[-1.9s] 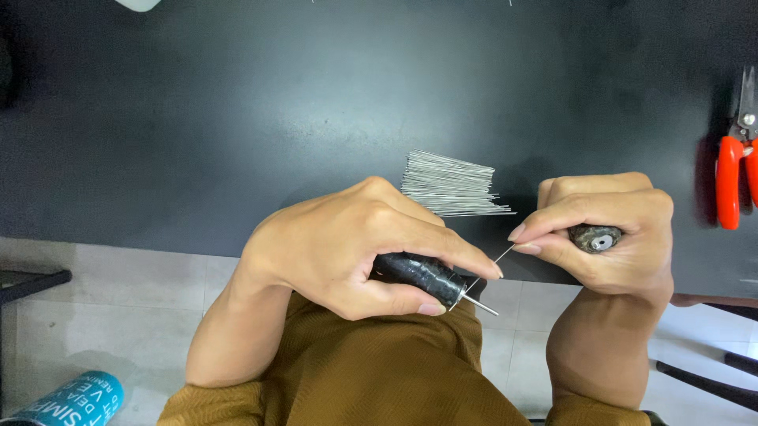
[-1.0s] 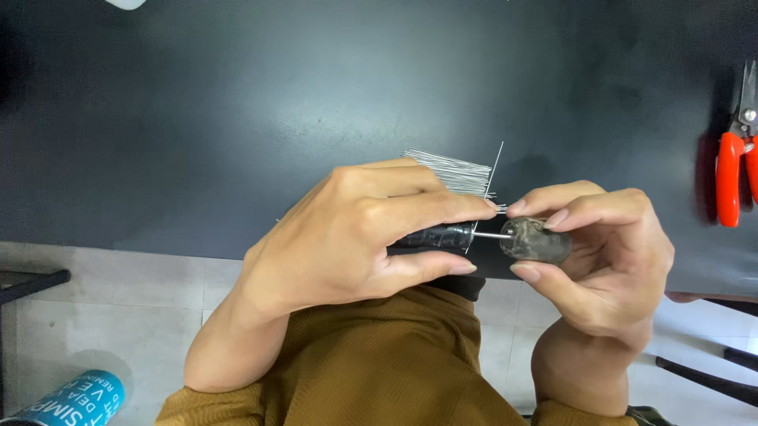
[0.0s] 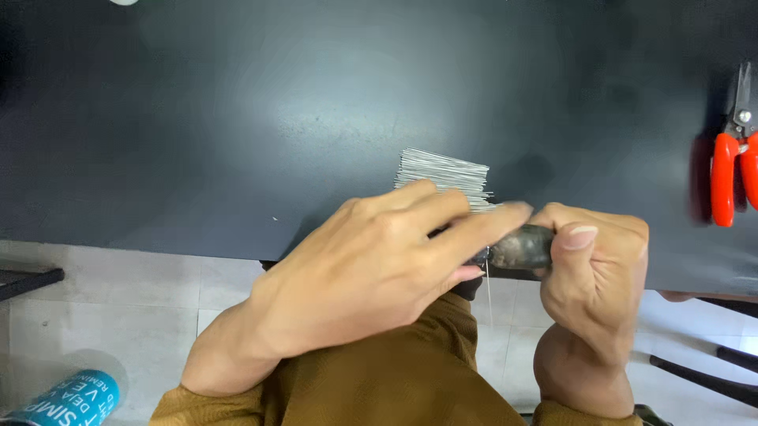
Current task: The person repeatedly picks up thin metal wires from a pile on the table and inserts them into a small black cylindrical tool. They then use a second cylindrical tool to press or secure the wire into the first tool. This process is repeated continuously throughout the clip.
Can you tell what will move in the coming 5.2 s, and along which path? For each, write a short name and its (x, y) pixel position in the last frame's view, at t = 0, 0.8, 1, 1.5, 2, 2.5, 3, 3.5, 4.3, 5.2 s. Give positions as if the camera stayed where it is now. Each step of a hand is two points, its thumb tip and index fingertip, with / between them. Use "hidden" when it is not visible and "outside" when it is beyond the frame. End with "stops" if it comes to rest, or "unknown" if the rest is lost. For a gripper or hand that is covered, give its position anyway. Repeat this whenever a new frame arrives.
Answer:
black cylindrical tool with metal pin: (448, 240) (444, 233) (457, 241) (441, 228) (459, 240) (420, 234) (378, 198) (343, 164) (414, 285) (422, 270)
worn gray-brown cylindrical tool with hole: (521, 247) (509, 226) (510, 229) (507, 222) (504, 232) (560, 211) (547, 212) (538, 224) (592, 257) (546, 216)
thin metal wire: (489, 284) (473, 238) (476, 235) (476, 236) (475, 236) (460, 235) hidden hidden hidden hidden
thin metal wire: hidden hidden hidden hidden hidden hidden hidden hidden (476, 292) (485, 238)
left hand: (472, 277)/(506, 215) (450, 239)/(484, 206) (461, 251)/(512, 189) (451, 244)/(497, 200) (446, 240)/(497, 159) (452, 255)/(468, 194) (402, 211)/(408, 180) (374, 179)/(370, 57) (434, 317)/(499, 271) (451, 301)/(490, 259)
right hand: (571, 224)/(522, 255) (540, 245)/(528, 218) (511, 236)/(516, 234) (560, 212)/(512, 220) (526, 226)/(528, 240) (507, 187)/(529, 178) (496, 187)/(509, 184) (479, 193)/(481, 196) (511, 262)/(504, 254) (530, 258)/(532, 199)

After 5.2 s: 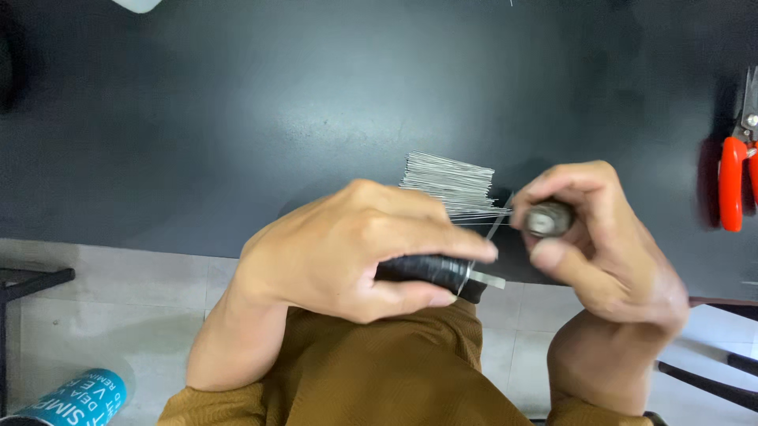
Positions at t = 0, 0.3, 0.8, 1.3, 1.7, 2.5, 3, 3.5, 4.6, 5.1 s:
black cylindrical tool with metal pin: (424, 271) (433, 245) (432, 242) (453, 252) (445, 239) (451, 239) (451, 243) (428, 244) (294, 133) (375, 206)
worn gray-brown cylindrical tool with hole: (548, 219) (534, 249) (513, 243) (520, 254) (513, 234) (507, 226) (506, 231) (562, 215) (537, 228) (588, 219)
thin metal wire: (487, 240) (495, 196) (477, 198) (488, 291) (483, 276) (474, 249) (473, 243) (464, 240) hidden hidden
left hand: (453, 302)/(491, 261) (469, 274)/(488, 217) (465, 264)/(477, 216) (469, 272)/(498, 218) (444, 249)/(490, 217) (448, 256)/(468, 212) (450, 259)/(467, 201) (454, 280)/(474, 170) (318, 150)/(288, 11) (415, 224)/(440, 166)
right hand: (532, 261)/(534, 202) (512, 275)/(564, 238) (500, 260)/(545, 236) (572, 227)/(514, 251) (554, 255)/(527, 228) (519, 232)/(494, 200) (500, 250)/(489, 214) (528, 232)/(554, 194) (472, 221)/(488, 190) (513, 190)/(520, 193)

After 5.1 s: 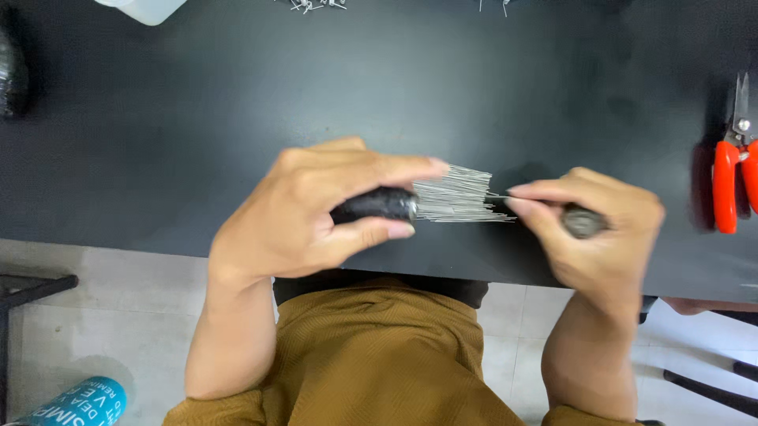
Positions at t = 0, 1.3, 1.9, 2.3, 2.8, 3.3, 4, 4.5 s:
black cylindrical tool with metal pin: (374, 206) (418, 285) (426, 238) (430, 238) (436, 239) (466, 260) (454, 241) (457, 244)
worn gray-brown cylindrical tool with hole: (583, 220) (572, 253) (533, 229) (529, 242) (512, 240) (519, 251) (506, 231) (506, 234)
thin metal wire: (495, 195) (474, 284) (482, 198) (485, 190) (469, 196) (492, 288) (470, 253) (479, 254)
left hand: (413, 224)/(436, 167) (438, 314)/(482, 288) (463, 272)/(482, 216) (465, 257)/(481, 209) (466, 258)/(478, 219) (471, 270)/(499, 215) (453, 249)/(479, 217) (459, 261)/(493, 203)
right hand: (510, 193)/(516, 195) (499, 257)/(497, 254) (545, 241)/(564, 214) (508, 259)/(551, 243) (501, 259)/(548, 232) (532, 266)/(523, 226) (531, 246)/(508, 227) (511, 235)/(517, 238)

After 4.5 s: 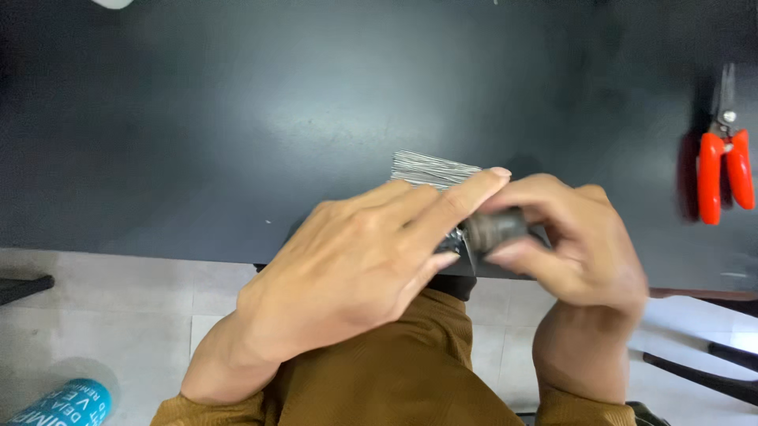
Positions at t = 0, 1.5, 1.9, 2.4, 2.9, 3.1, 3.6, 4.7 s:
black cylindrical tool with metal pin: (447, 241) (386, 213) (291, 133) (364, 205) (407, 280) (408, 278) (414, 260) (436, 254)
worn gray-brown cylindrical tool with hole: (496, 230) (538, 212) (526, 222) (578, 215) (586, 239) (579, 236) (533, 228) (508, 255)
thin metal wire: (469, 251) (419, 208) hidden hidden hidden hidden hidden hidden
thin metal wire: hidden hidden hidden (486, 195) (473, 277) (469, 276) (480, 222) (470, 249)
left hand: (449, 259)/(483, 198) (409, 226)/(416, 192) (314, 149)/(283, 11) (407, 223)/(431, 166) (427, 312)/(488, 260) (423, 308)/(483, 265) (449, 296)/(475, 242) (462, 278)/(470, 229)
right hand: (502, 230)/(507, 234) (487, 190)/(499, 185) (458, 213)/(475, 187) (503, 190)/(509, 192) (509, 249)/(507, 241) (503, 244)/(503, 239) (543, 245)/(546, 215) (507, 280)/(524, 235)

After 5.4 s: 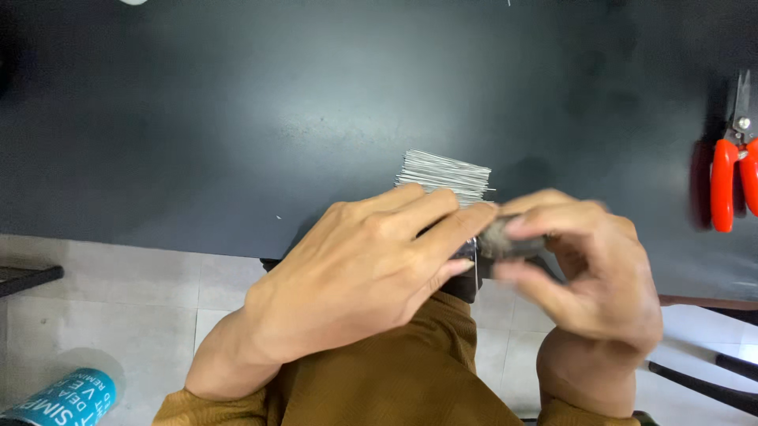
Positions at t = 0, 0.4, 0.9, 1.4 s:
thin metal wire: (476, 265) (470, 263) (468, 244) (471, 240)
left hand: (461, 266)/(499, 200) (453, 260)/(483, 202) (446, 256)/(490, 200) (444, 257)/(485, 169)
right hand: (512, 275)/(513, 207) (505, 270)/(507, 212) (542, 217)/(506, 252) (518, 242)/(524, 239)

